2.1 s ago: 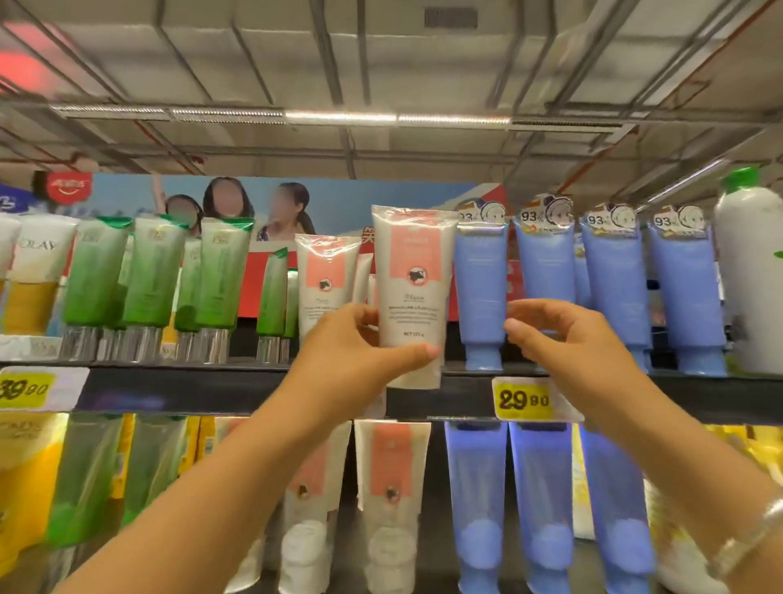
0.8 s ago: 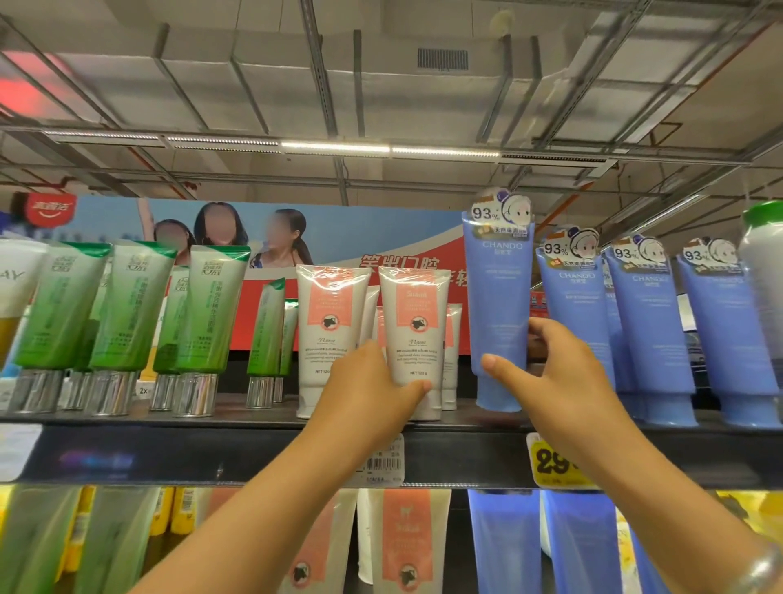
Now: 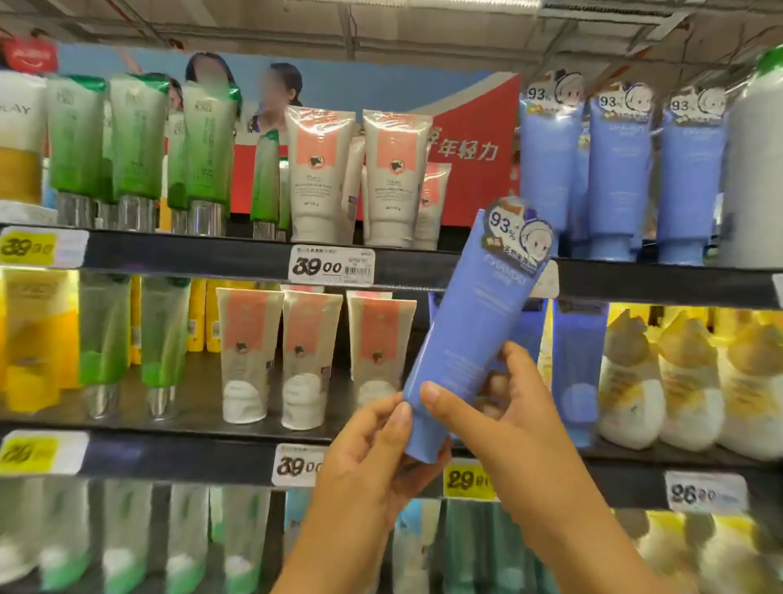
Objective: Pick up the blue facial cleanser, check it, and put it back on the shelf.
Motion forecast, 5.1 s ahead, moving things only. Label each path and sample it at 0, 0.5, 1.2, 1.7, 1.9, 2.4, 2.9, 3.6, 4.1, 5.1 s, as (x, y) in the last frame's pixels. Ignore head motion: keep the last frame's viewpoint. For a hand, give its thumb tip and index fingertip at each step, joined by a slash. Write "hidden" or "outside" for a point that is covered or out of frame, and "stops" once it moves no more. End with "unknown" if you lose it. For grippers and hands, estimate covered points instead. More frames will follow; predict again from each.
blue Chando facial cleanser tube: (477, 328) outside outside outside hidden hidden hidden hidden hidden hidden
left hand: (413, 416)/(440, 403) outside outside unknown
right hand: (416, 393)/(449, 349) outside outside unknown

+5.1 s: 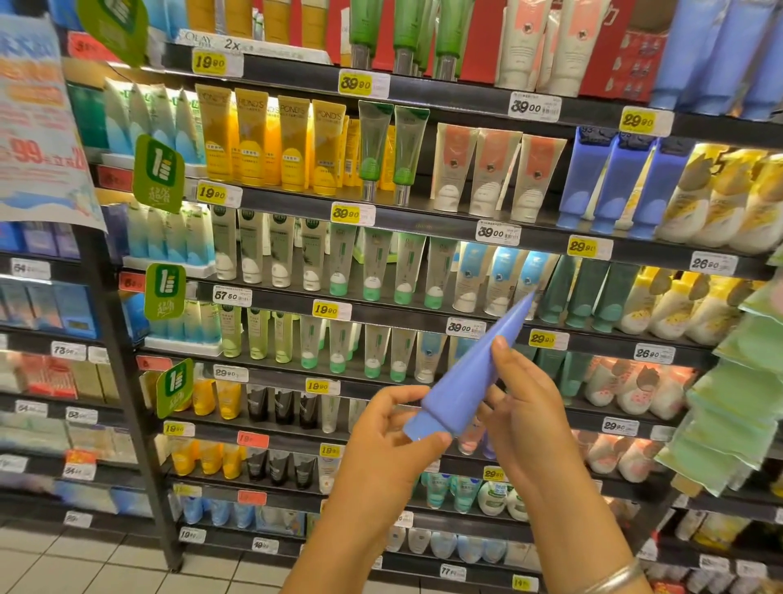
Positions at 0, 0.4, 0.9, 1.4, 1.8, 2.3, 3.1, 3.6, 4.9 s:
blue Chando facial cleanser tube: (471, 374) (481, 383) (477, 361) (483, 392) (528, 385) (609, 317) (727, 197) (717, 76) (636, 45)
left hand: (450, 436)/(434, 395) (445, 440)/(440, 393) (452, 435)/(448, 410) (481, 434)/(475, 423) (520, 437)/(516, 432) (584, 392)/(569, 355) (726, 256)/(695, 231) (701, 145)/(691, 112) (647, 84)/(621, 62)
right hand: (491, 339)/(472, 341) (493, 346)/(480, 350) (497, 353)/(482, 333) (495, 357)/(478, 362) (538, 359)/(517, 362) (613, 323)/(605, 302) (729, 207)/(726, 180) (692, 97)/(719, 66) (658, 71)/(686, 51)

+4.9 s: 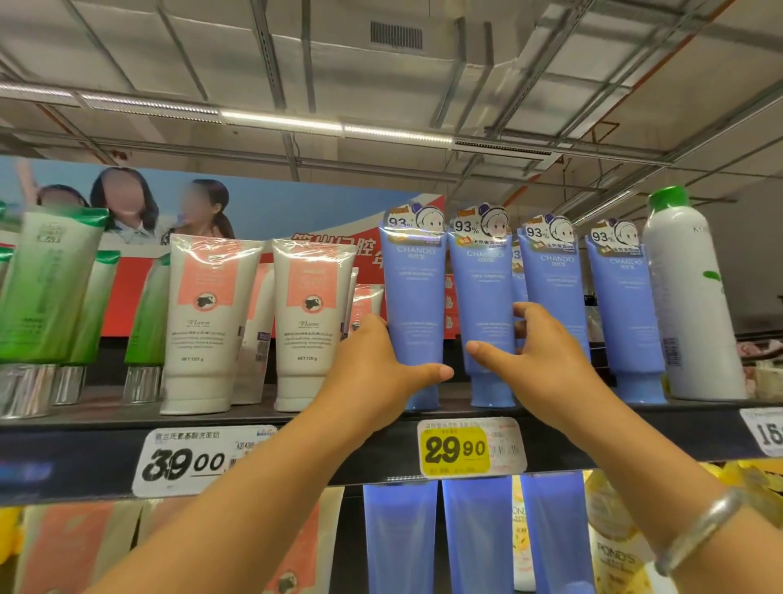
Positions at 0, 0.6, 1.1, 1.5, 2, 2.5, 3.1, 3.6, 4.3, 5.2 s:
blue Chando facial cleanser tube: (414, 306) (413, 306) (417, 341) stops
blue Chando facial cleanser tube: (485, 306) (496, 275) (596, 355) outside outside hidden outside hidden hidden hidden
left hand: (452, 362)/(406, 327) (448, 347)/(404, 318) (556, 526)/(527, 469) outside unknown
right hand: (464, 338)/(493, 306) (471, 315)/(497, 269) (543, 446)/(601, 377) outside unknown

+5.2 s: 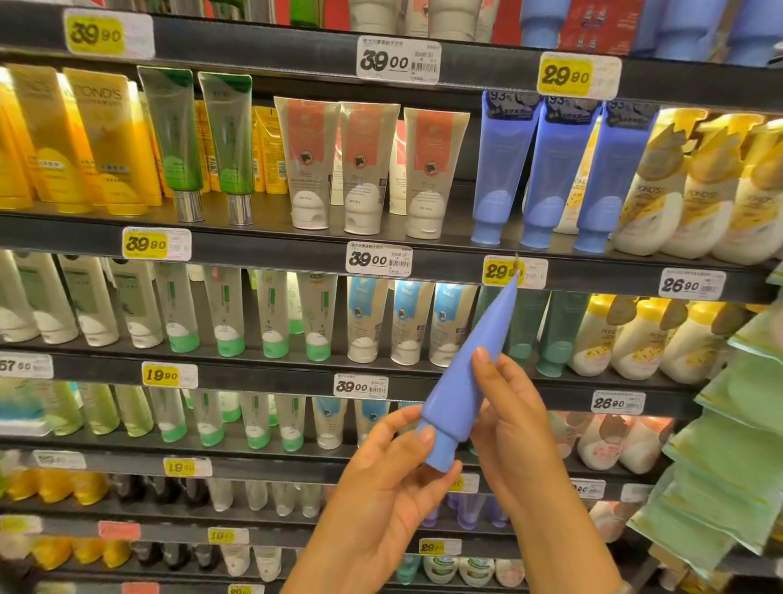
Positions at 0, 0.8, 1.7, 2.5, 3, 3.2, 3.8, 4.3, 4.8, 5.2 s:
blue Chando facial cleanser tube: (471, 371) (478, 358) (475, 381) (469, 358) (472, 389) (504, 398) (675, 358) (735, 183) outside outside
left hand: (438, 439)/(439, 414) (435, 431)/(452, 422) (420, 447)/(419, 397) (456, 448)/(439, 409) (473, 450)/(469, 444) (513, 459)/(506, 452) (668, 473)/(634, 413) (707, 293)/(677, 239) (711, 64)/(671, 31) (680, 6)/outside
right hand: (477, 356)/(459, 349) (493, 350)/(468, 326) (476, 363)/(476, 343) (489, 353)/(464, 329) (484, 375)/(464, 356) (512, 380)/(489, 365) (652, 375)/(649, 325) (718, 217)/(718, 170) outside (677, 8)/(693, 0)

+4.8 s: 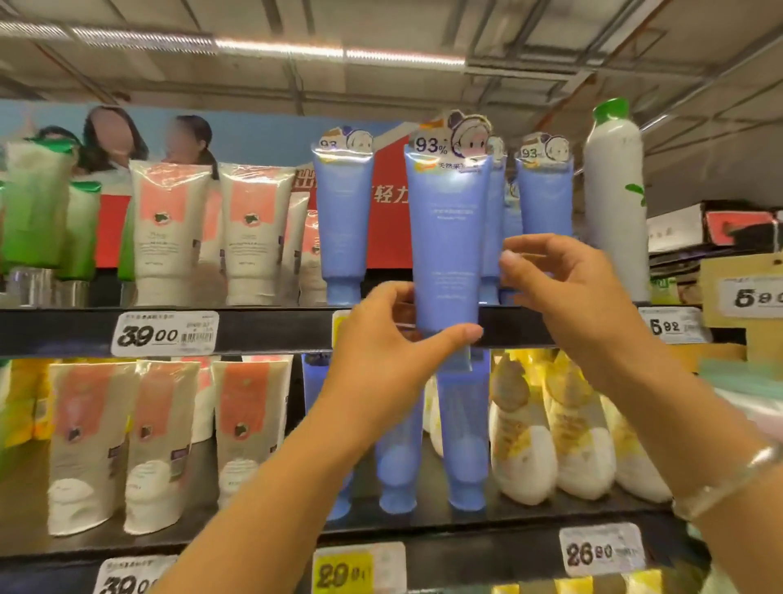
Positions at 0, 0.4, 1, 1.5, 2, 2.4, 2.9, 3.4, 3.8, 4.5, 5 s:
blue Chando facial cleanser tube: (448, 239) (430, 201) (411, 214) (410, 211) (411, 280) stops
blue Chando facial cleanser tube: (493, 214) (493, 214) (472, 221) (496, 170) (522, 330) outside outside outside outside hidden outside
left hand: (480, 328)/(440, 293) (457, 263)/(420, 244) (437, 264)/(406, 254) (428, 248)/(401, 230) (461, 435)/(464, 419) outside outside outside outside unknown
right hand: (496, 251)/(495, 241) (466, 258)/(483, 249) (458, 255)/(478, 237) (474, 221)/(494, 187) (468, 401)/(493, 343) outside/(516, 561) outside outside outside outside outside

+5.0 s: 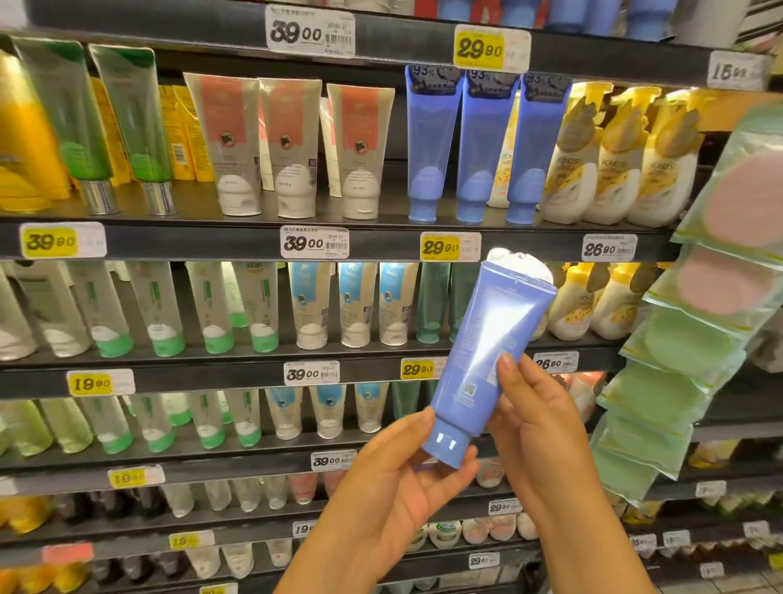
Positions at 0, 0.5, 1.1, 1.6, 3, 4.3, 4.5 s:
blue Chando facial cleanser tube: (489, 355) (489, 367) (497, 357) (476, 377) (393, 416) (637, 134) (675, 71)
left hand: (442, 422)/(461, 419) (465, 434)/(478, 424) (445, 416)/(466, 414) (445, 436)/(434, 397) (350, 493)/(371, 469) (624, 206)/(603, 180) (663, 162)/(630, 129)
right hand: (497, 359)/(475, 337) (508, 354)/(485, 350) (506, 359)/(482, 332) (482, 370)/(466, 348) (412, 424)/(408, 400) (645, 146)/(642, 130) (653, 101)/(683, 70)

